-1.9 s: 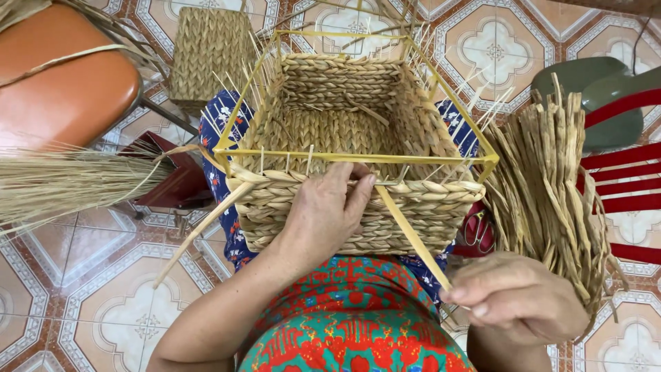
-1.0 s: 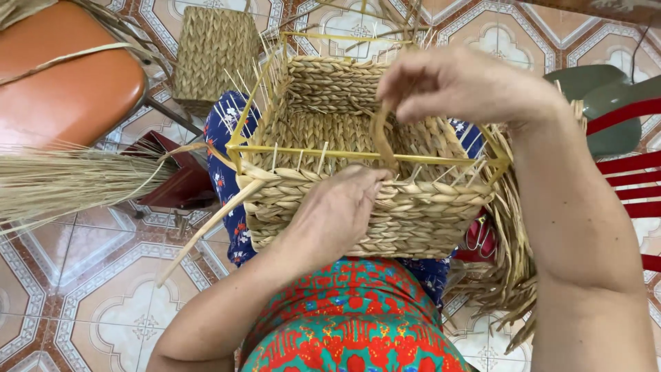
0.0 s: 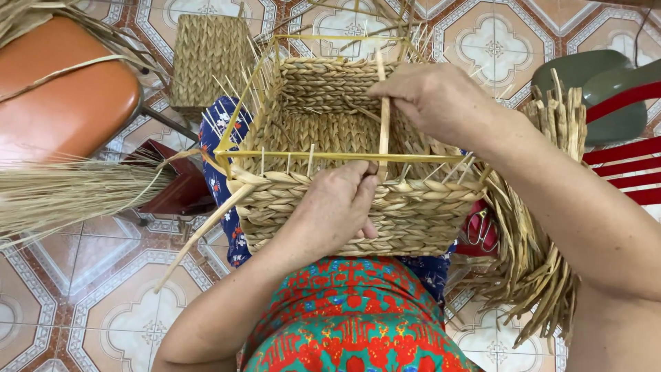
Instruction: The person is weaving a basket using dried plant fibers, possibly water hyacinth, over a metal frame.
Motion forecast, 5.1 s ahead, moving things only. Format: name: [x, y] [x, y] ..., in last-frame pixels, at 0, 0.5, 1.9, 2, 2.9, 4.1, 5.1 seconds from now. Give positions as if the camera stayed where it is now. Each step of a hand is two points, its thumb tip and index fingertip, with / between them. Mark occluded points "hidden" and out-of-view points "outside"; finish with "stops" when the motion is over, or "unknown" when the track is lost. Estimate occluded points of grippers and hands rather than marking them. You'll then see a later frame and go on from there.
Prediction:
flat pale fiber strand: [384, 119] [391, 119] [385, 132] [385, 132] [414, 264] [376, 117] [390, 124]
left hand: [377, 178]/[378, 185] [390, 187]/[375, 188] [375, 179]/[366, 188] [366, 175]/[367, 184] [370, 190]/[379, 178] [383, 183]/[369, 181] [389, 182]/[373, 170]
right hand: [392, 98]/[374, 91] [384, 125]/[375, 131] [425, 141]/[416, 98] [447, 138]/[446, 122] [439, 324]/[448, 311] [375, 120]/[369, 125] [389, 128]/[372, 127]

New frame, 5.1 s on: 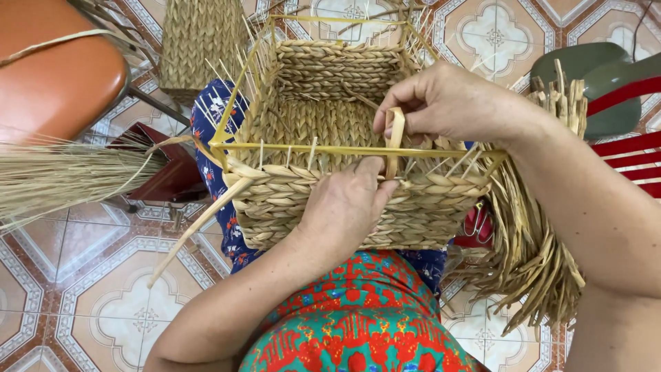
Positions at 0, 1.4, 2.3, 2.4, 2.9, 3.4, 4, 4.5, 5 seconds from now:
woven basket on yellow metal frame: [349, 141] [355, 149] [358, 148] [359, 152] [351, 151] [352, 150] [352, 153] stops
flat pale fiber strand: [396, 124] [407, 215] [456, 215] [469, 167] [466, 223] [396, 130] [392, 149] [388, 145] [389, 154]
left hand: [393, 185]/[377, 172] [392, 178]/[380, 174] [371, 195]/[397, 170] [372, 204]/[401, 184] [402, 189]/[400, 165] [394, 177]/[383, 171] [399, 181]/[402, 168] [399, 184]/[403, 176] [391, 186]/[404, 171]
right hand: [395, 129]/[377, 128] [411, 262]/[423, 253] [531, 257]/[527, 251] [551, 160]/[543, 162] [440, 194]/[445, 177] [408, 177]/[416, 169] [417, 175]/[415, 172] [420, 168]/[416, 161] [426, 173]/[427, 163]

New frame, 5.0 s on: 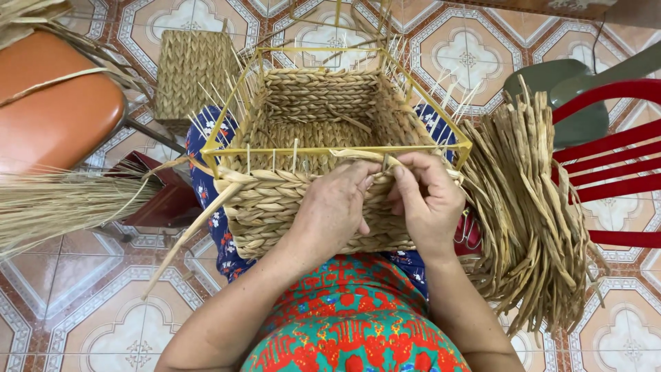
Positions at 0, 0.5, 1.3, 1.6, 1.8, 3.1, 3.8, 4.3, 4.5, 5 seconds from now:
woven basket on yellow metal frame: [330, 157] [331, 155] [329, 151] [330, 151] [331, 152] [303, 159] [291, 163] [287, 163] [296, 159] [330, 136]
flat pale fiber strand: [367, 155] [396, 154] [429, 210] [339, 174] [342, 152] hidden hidden hidden hidden hidden
short pale fiber strand: [186, 235] [186, 235] [186, 235] [186, 235] [186, 235] [186, 235] [189, 227] [199, 200] [222, 175] [231, 123]
long tan fiber strand: [160, 166] [160, 166] [160, 166] [160, 166] [160, 166] [160, 166] [160, 166] [160, 166] [175, 164] [226, 156]
left hand: [369, 181]/[381, 168] [368, 181]/[380, 167] [353, 215]/[375, 197] [366, 216]/[370, 188] [378, 200]/[378, 157] [369, 197]/[380, 166] [209, 202]/[185, 193] [198, 207]/[181, 171] [210, 174]/[207, 159] [211, 126]/[223, 115]
right hand: [401, 169]/[401, 160] [406, 182]/[416, 171] [416, 213]/[418, 206] [365, 190]/[358, 176] [423, 163]/[416, 149] [380, 183]/[379, 175] [397, 173]/[398, 162] [226, 180]/[214, 167] [229, 185]/[219, 171] [301, 112]/[306, 107]

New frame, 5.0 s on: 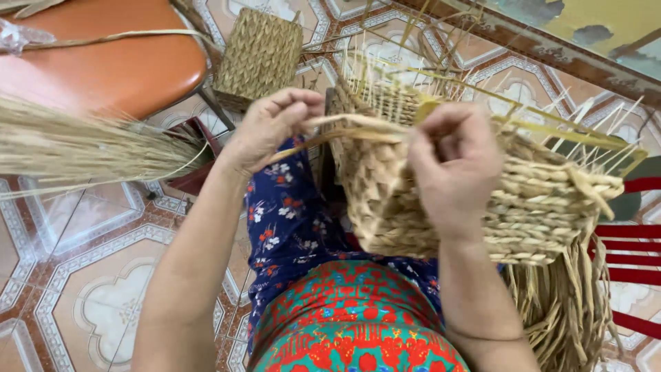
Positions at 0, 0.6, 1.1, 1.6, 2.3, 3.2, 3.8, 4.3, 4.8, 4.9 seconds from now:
woven basket on yellow metal frame: [460, 165] [406, 166] [384, 168] [410, 170] [397, 174] [397, 169] [397, 169] [397, 169] [394, 163] [416, 164]
short pale fiber strand: [346, 120] [517, 201] [488, 223] [546, 183] [510, 196] [530, 176] [530, 176] [530, 176] [520, 169] hidden
long tan fiber strand: [305, 145] [400, 237] [425, 230] stops
long pale fiber strand: hidden hidden hidden hidden hidden hidden [528, 220] [371, 194] [526, 172] [375, 172]
left hand: [312, 114]/[323, 106] [280, 110]/[281, 100] [274, 141]/[264, 114] [515, 200]/[520, 190] [471, 198]/[464, 191] [400, 171]/[408, 154] [532, 227]/[531, 172] [312, 66]/[333, 97] [513, 180]/[534, 163] [544, 202]/[556, 185]
right hand: [420, 130]/[433, 128] [569, 200]/[574, 198] [529, 208]/[535, 191] [530, 202]/[531, 194] [514, 198]/[518, 198] [528, 258]/[535, 256] [527, 249]/[535, 245] [504, 252]/[499, 245] [507, 183]/[514, 176] [512, 186]/[516, 182]

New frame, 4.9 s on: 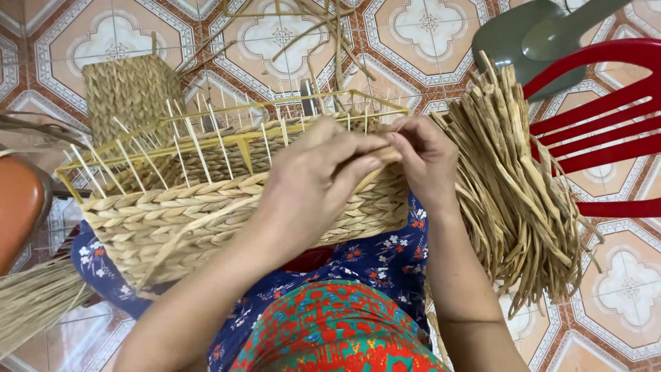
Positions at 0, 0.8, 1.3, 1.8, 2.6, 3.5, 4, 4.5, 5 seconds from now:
long tan fiber strand: [306, 233] [266, 228] [241, 224] [264, 152] [231, 187] [244, 183] [336, 144] [229, 169] [188, 207]
long pale fiber strand: [222, 212] [233, 208] [221, 229] [189, 269] [332, 174] [252, 235] [168, 181] [314, 184] [171, 183]
left hand: [377, 166]/[382, 142] [384, 157]/[377, 150] [345, 179]/[353, 146] [361, 162]/[344, 152] [319, 158]/[316, 154] [364, 207]/[374, 151] [327, 145]/[320, 134] [363, 154]/[359, 140] [284, 160]/[276, 151]
right hand: [388, 135]/[390, 129] [399, 158]/[400, 151] [403, 127]/[400, 124] [375, 139]/[374, 127] [374, 138]/[372, 133] [379, 129]/[377, 116] [359, 149]/[360, 135] [373, 135]/[373, 127] [364, 133]/[363, 128]

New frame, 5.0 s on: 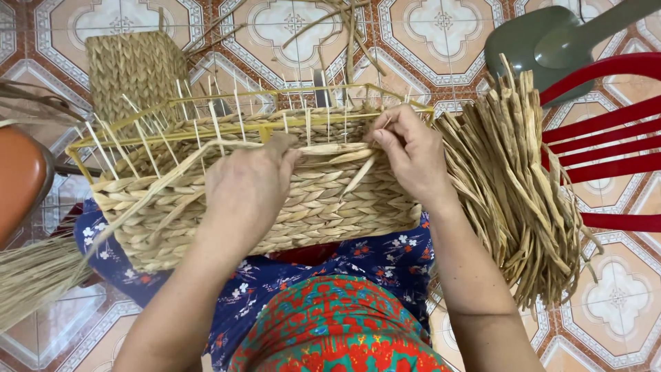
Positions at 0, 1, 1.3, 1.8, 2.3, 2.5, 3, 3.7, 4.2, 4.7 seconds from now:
long tan fiber strand: [196, 196] [235, 97] [312, 92] [223, 178] [293, 159] [265, 170] [265, 170] [265, 170] [265, 170] [231, 180]
long pale fiber strand: [181, 170] [171, 204] [178, 214] [318, 172] [260, 222] [260, 222] [260, 222] [260, 222] [260, 222] [207, 224]
long brownish fiber strand: hidden hidden hidden hidden hidden hidden hidden [360, 207] [43, 335] [346, 153]
left hand: [299, 153]/[290, 143] [345, 177]/[333, 168] [356, 150]/[353, 144] [313, 162]/[303, 153] [287, 165]/[285, 151] [229, 176]/[224, 157] [214, 187]/[209, 177] [314, 174]/[326, 172] [77, 184]/[85, 157] [338, 157]/[335, 146]
right hand: [379, 131]/[380, 126] [356, 143]/[361, 133] [369, 136]/[366, 126] [345, 148]/[346, 136] [386, 141]/[387, 115] [506, 120]/[498, 117] [503, 162]/[511, 160] [406, 226]/[408, 216] [375, 160]/[374, 136] [365, 163]/[372, 159]

